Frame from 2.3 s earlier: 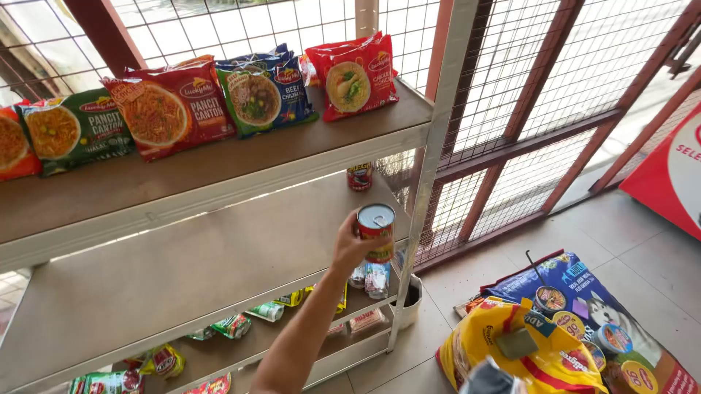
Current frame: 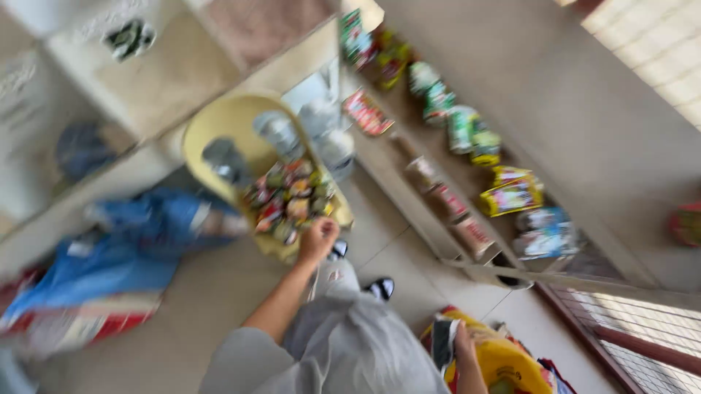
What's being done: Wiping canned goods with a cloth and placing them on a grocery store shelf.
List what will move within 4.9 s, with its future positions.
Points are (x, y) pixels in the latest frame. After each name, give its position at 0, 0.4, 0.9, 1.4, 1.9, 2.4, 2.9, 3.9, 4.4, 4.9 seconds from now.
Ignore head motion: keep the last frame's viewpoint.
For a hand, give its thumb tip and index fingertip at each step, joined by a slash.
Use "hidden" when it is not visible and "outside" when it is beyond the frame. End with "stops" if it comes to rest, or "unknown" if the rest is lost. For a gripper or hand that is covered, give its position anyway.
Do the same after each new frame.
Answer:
short red can: hidden (232, 196) (225, 208) (231, 198) (223, 205) (267, 193) (356, 271) (456, 351) (414, 294) (399, 251)
gray and white cloth: (444, 343) (412, 337) (385, 359) (379, 348) (379, 329) (396, 315) (471, 334) (499, 331) (470, 276) (442, 254)
left hand: (336, 229)/(333, 225) (249, 241)/(247, 242) (251, 219)/(238, 222) (245, 206)/(234, 215) (232, 211)/(240, 216) (268, 190)/(283, 200) (344, 223)/(372, 265) (455, 280)/(465, 320) (445, 239)/(459, 268) (427, 217)/(432, 250)
right hand: (462, 315)/(454, 321) (430, 314)/(422, 329) (397, 332)/(400, 354) (391, 320)/(394, 338) (395, 307)/(392, 324) (415, 300)/(399, 300) (474, 333)/(451, 302) (466, 327)/(507, 318) (424, 274)/(489, 266) (408, 245)/(450, 249)

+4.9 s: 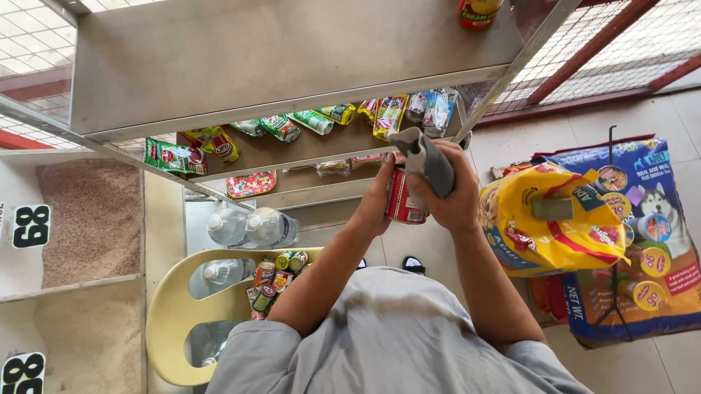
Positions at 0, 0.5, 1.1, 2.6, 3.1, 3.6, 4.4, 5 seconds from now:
short red can: (405, 196) (419, 188) (436, 185) (455, 191) (457, 179) (439, 196) (427, 177) (411, 186)
gray and white cloth: (427, 162) (462, 157) (469, 154) (490, 169) (499, 161) (467, 160) (463, 130) (434, 148)
left hand: (386, 154)/(414, 165) (394, 143)/(428, 174) (434, 145)/(453, 155) (451, 158)/(470, 156) (448, 156)/(464, 154) (427, 147)/(448, 149) (416, 141)/(429, 145) (410, 140)/(427, 144)
right hand: (404, 185)/(427, 154) (434, 169)/(467, 158) (456, 175)/(479, 136) (468, 204)/(507, 151) (477, 192)/(509, 144) (453, 186)/(478, 143) (446, 133)/(472, 131) (411, 170)/(447, 136)

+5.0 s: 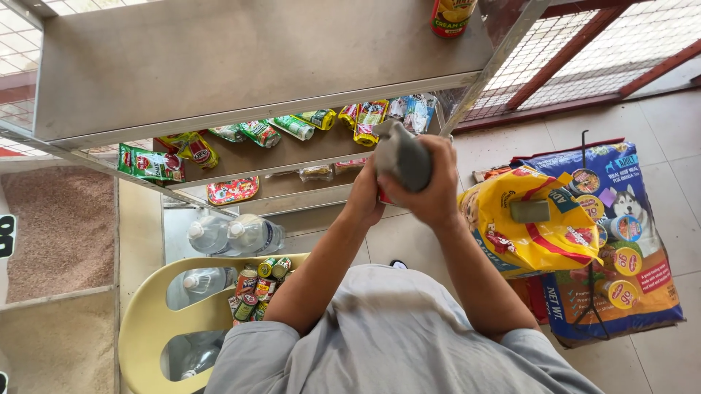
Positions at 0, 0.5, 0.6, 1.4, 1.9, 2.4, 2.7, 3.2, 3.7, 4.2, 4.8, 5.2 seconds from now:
short red can: (384, 193) (418, 174) (416, 171) (456, 193) (439, 199) (438, 200) (429, 191) (381, 199) hidden hidden hidden (413, 174)
gray and white cloth: (402, 156) (461, 132) (457, 141) (490, 152) (471, 175) (464, 176) (467, 132) (392, 158) (385, 164) (390, 169) (415, 161) (431, 129)
left hand: (381, 147)/(400, 151) (405, 145)/(420, 159) (410, 143)/(423, 159) (435, 147)/(462, 158) (424, 148)/(455, 157) (413, 151)/(445, 169) (405, 153)/(428, 169) (370, 154)/(393, 161) (376, 159)/(397, 162) (393, 149)/(413, 158) (399, 144)/(422, 152) (392, 146)/(412, 145)
right hand: (380, 178)/(415, 144) (446, 131)/(463, 132) (442, 149)/(458, 133) (463, 172)/(490, 142) (455, 201)/(483, 162) (450, 192)/(486, 168) (448, 147)/(476, 134) (370, 191)/(398, 139) (363, 193)/(399, 149) (375, 204)/(405, 155) (392, 194)/(429, 146) (415, 154)/(441, 126)

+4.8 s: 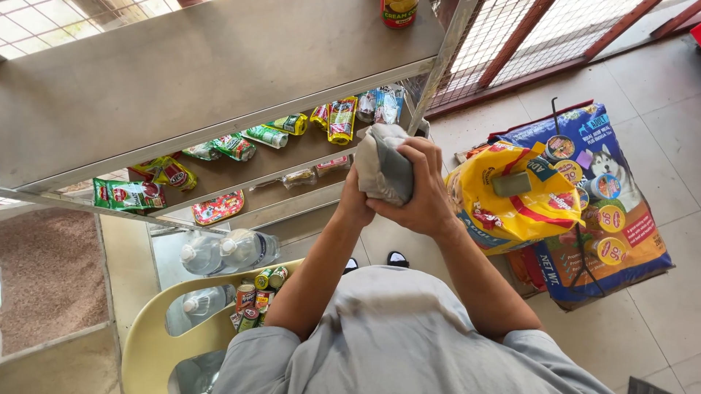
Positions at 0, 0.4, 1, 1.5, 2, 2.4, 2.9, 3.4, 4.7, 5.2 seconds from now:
short red can: hidden (388, 177) (386, 192) (439, 186) (452, 193) (420, 203) (402, 200) (381, 196) (394, 185) (397, 176)
gray and white cloth: (383, 165) (396, 131) (397, 140) (458, 145) (479, 149) (436, 166) (405, 172) (393, 159) (414, 125) (430, 98)
left hand: (369, 149)/(393, 153) (363, 151)/(384, 148) (371, 162)/(374, 158) (435, 152)/(444, 147) (444, 159)/(450, 154) (414, 158)/(433, 161) (366, 168)/(394, 164) (371, 157)/(398, 161) (370, 143)/(396, 150) (377, 138)/(402, 154)
right hand: (365, 201)/(395, 149) (384, 158)/(405, 128) (385, 166)/(403, 130) (445, 169)/(468, 137) (465, 176)/(487, 143) (436, 198)/(455, 156) (397, 209)/(418, 157) (397, 185)/(411, 146) (389, 158)/(427, 126) (408, 123)/(434, 108)

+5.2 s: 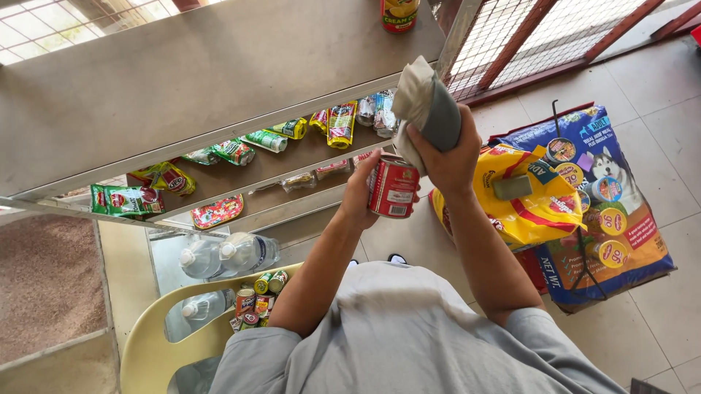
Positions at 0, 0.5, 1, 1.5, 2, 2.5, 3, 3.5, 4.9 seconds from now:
short red can: (393, 187) (388, 198) (388, 199) (390, 186) (399, 193) (407, 194) (422, 198) (412, 221) (398, 182)
gray and white cloth: (426, 108) (392, 142) (384, 148) (400, 130) (412, 137) (425, 136) (432, 135) (415, 170) (435, 175)
left hand: (372, 149)/(398, 164) (370, 148)/(390, 153) (370, 146)/(392, 149) (370, 147)/(386, 144) (384, 156)/(394, 143) (388, 151)/(414, 154) (395, 169)/(419, 164) (379, 194)/(408, 189) (421, 193)/(410, 153)
right hand: (404, 134)/(430, 119) (382, 169)/(411, 126) (382, 175)/(403, 129) (389, 161)/(416, 121) (401, 164)/(429, 126) (412, 162)/(436, 131) (421, 162)/(446, 133) (412, 194)/(423, 158) (429, 211)/(436, 146)

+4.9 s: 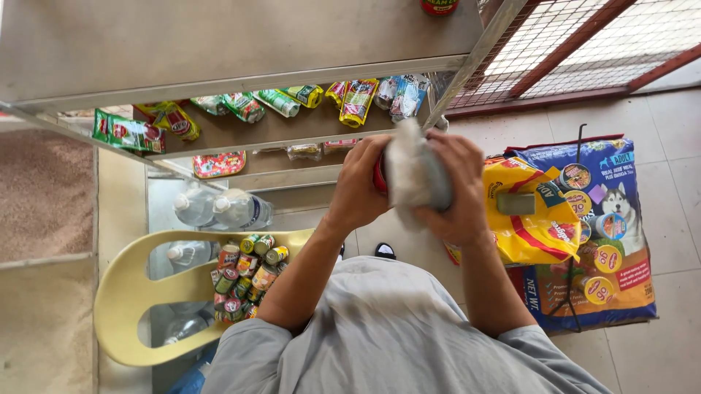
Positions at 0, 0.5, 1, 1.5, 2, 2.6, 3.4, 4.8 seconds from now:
short red can: (381, 174) (369, 166) (357, 159) (354, 166) hidden hidden (411, 169) (371, 172)
gray and white cloth: (416, 174) (349, 186) (330, 196) (335, 199) (380, 195) (404, 185) (426, 206) (397, 161)
left hand: (403, 189)/(399, 146) (367, 170)/(375, 138) (354, 194)/(365, 153) (358, 197)/(369, 165) (389, 213)/(401, 182) (417, 191)/(416, 164) (420, 185)/(414, 153) (392, 179)/(392, 136)
right hand: (403, 209)/(424, 144) (340, 211)/(352, 161) (312, 213)/(333, 177) (316, 216)/(339, 186) (371, 218)/(384, 182) (397, 201)/(407, 171) (420, 218)/(423, 190) (382, 174)/(396, 146)

